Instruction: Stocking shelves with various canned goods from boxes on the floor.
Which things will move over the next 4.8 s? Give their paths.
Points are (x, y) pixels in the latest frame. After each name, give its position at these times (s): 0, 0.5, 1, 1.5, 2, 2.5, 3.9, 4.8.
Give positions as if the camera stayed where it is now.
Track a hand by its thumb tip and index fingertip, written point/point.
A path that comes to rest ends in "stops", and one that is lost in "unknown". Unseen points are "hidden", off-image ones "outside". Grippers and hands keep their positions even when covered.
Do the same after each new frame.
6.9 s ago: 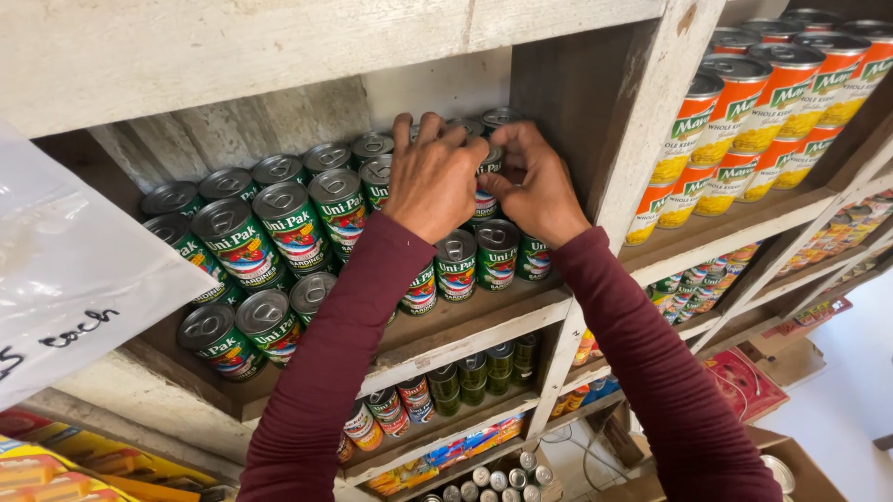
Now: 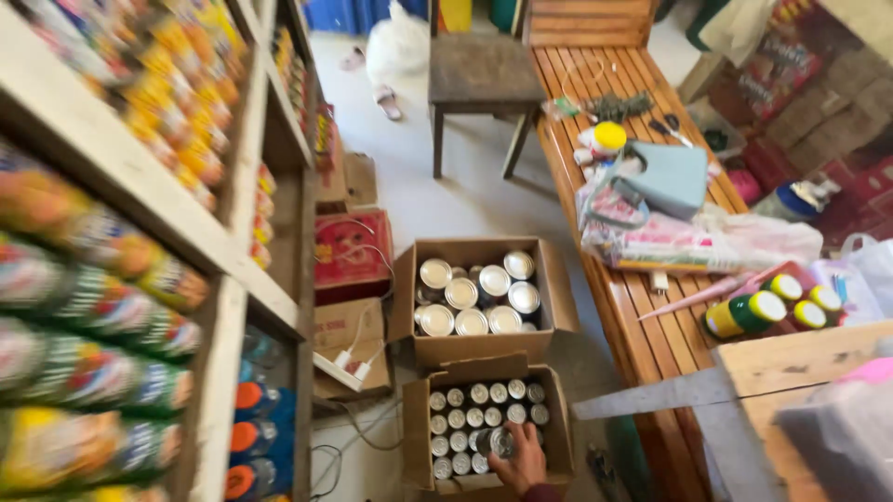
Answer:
green Uni-Pak sardine can: (495, 442) outside outside hidden hidden hidden hidden hidden

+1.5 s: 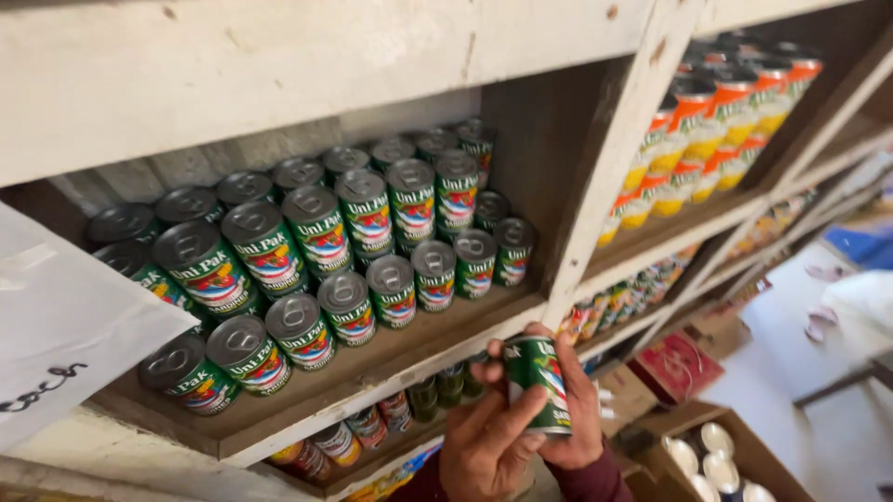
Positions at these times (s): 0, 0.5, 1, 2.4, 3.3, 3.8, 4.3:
green Uni-Pak sardine can: (537, 383) (484, 435) (522, 405) (576, 328) (538, 174) (553, 187) (541, 249)
left hand: (544, 438)/(541, 394) (476, 478)/(470, 425) (459, 451)/(465, 421) (577, 342)/(578, 332) (528, 160)/(527, 150) (535, 167)/(529, 160) (556, 211)/(550, 213)
right hand: (568, 337)/(527, 335) (539, 380)/(490, 379) (520, 408)/(520, 340) (608, 301)/(554, 270) (536, 324)/(533, 283) (547, 315)/(538, 267) (562, 274)/(515, 276)

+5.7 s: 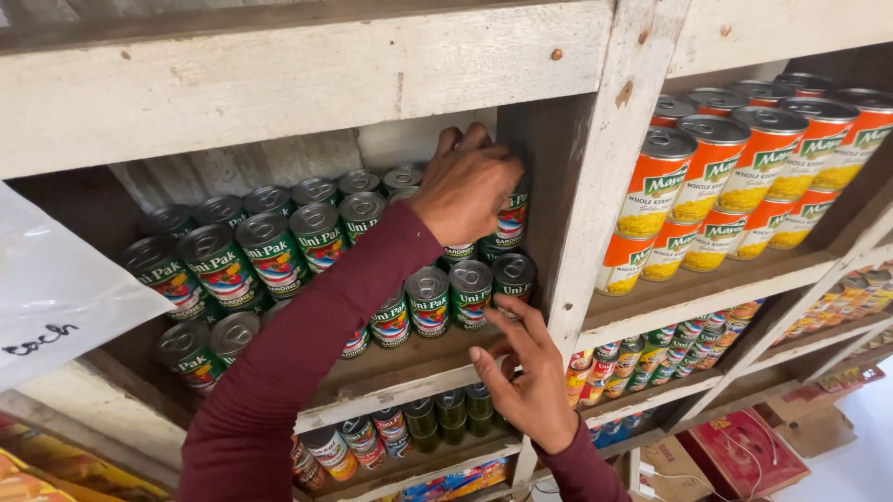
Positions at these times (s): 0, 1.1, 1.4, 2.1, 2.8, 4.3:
left hand: (488, 204)/(495, 197) (479, 204)/(487, 203) (483, 211)/(489, 201) (467, 217)/(471, 204) (452, 369)/(445, 356) outside
right hand: (477, 352)/(484, 313) (472, 362)/(476, 324) (473, 364)/(477, 327) (477, 370)/(478, 337) (472, 376)/(476, 345) outside

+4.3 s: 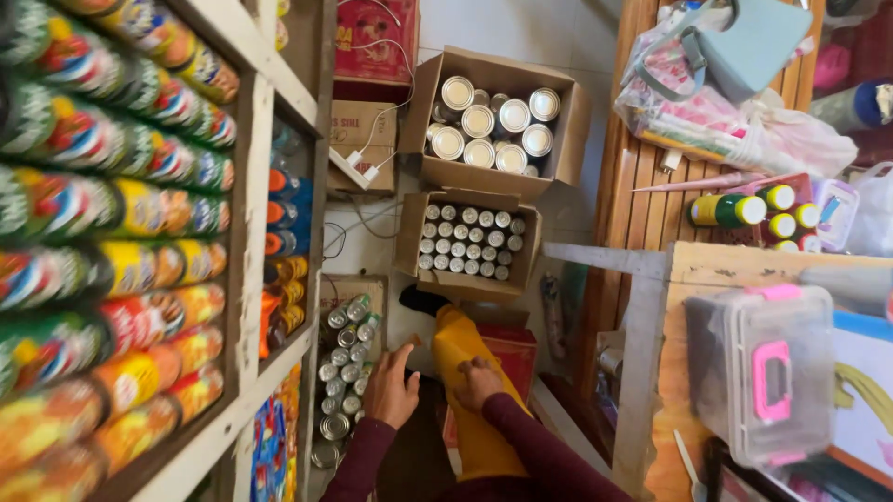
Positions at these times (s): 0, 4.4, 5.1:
right hand: (455, 392)/(458, 366) outside unknown

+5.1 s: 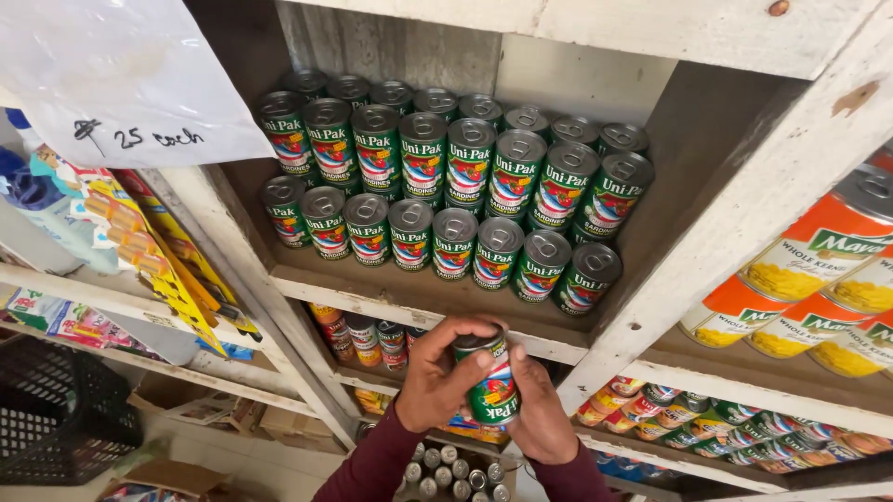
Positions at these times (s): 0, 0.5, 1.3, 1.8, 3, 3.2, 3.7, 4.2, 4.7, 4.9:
green Uni-Pak sardine can: (487, 376) (505, 358) (333, 268) (237, 196) (191, 174) (195, 177) (187, 175) stops
left hand: (490, 361)/(493, 332) (475, 379)/(463, 307) (352, 296)/(293, 253) (258, 270)/(195, 233) (237, 251)/(192, 208) (238, 252)/(192, 208) (239, 245)/(179, 193) (248, 239)/(186, 192) (239, 244)/(179, 194) (237, 242)/(179, 190)
right hand: (522, 350)/(483, 342) (511, 379)/(542, 321) (354, 278)/(352, 267) (263, 187)/(255, 177) (217, 139)/(177, 113) (217, 144)/(177, 116) (216, 139)/(173, 116) (214, 134)/(167, 110) (226, 126)/(190, 88) (214, 145)/(196, 109)

